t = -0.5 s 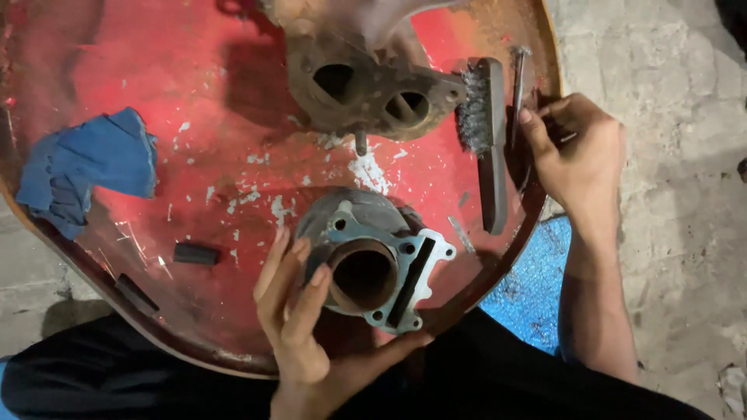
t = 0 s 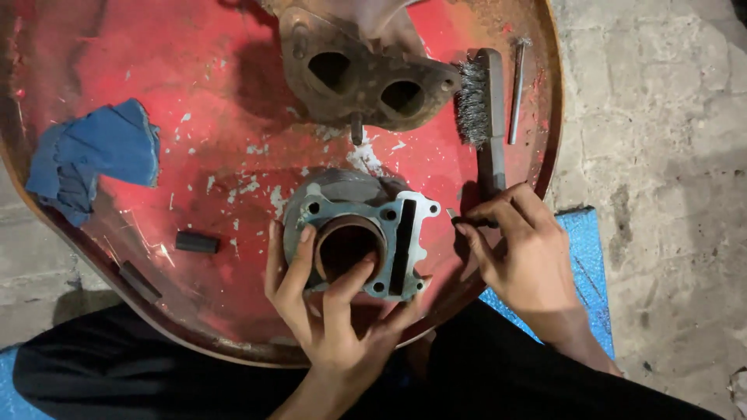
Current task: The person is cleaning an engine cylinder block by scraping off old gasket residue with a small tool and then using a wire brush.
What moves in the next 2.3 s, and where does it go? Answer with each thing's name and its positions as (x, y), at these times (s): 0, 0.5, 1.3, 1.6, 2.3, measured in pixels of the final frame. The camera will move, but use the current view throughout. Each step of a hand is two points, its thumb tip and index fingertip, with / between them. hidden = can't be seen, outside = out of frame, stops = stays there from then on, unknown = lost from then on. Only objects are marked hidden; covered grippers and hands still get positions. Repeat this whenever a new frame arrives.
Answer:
small metal scraper blade: (456, 220) (450, 228) (447, 256) (430, 266) (421, 273)
left hand: (429, 284)/(369, 259) (425, 285)/(350, 256) (421, 300)/(400, 252) (409, 307)/(427, 247) (410, 302)/(417, 259)
right hand: (464, 230)/(472, 219) (456, 233)/(459, 223) (465, 274)/(470, 251) (439, 276)/(447, 266) (434, 282)/(441, 271)

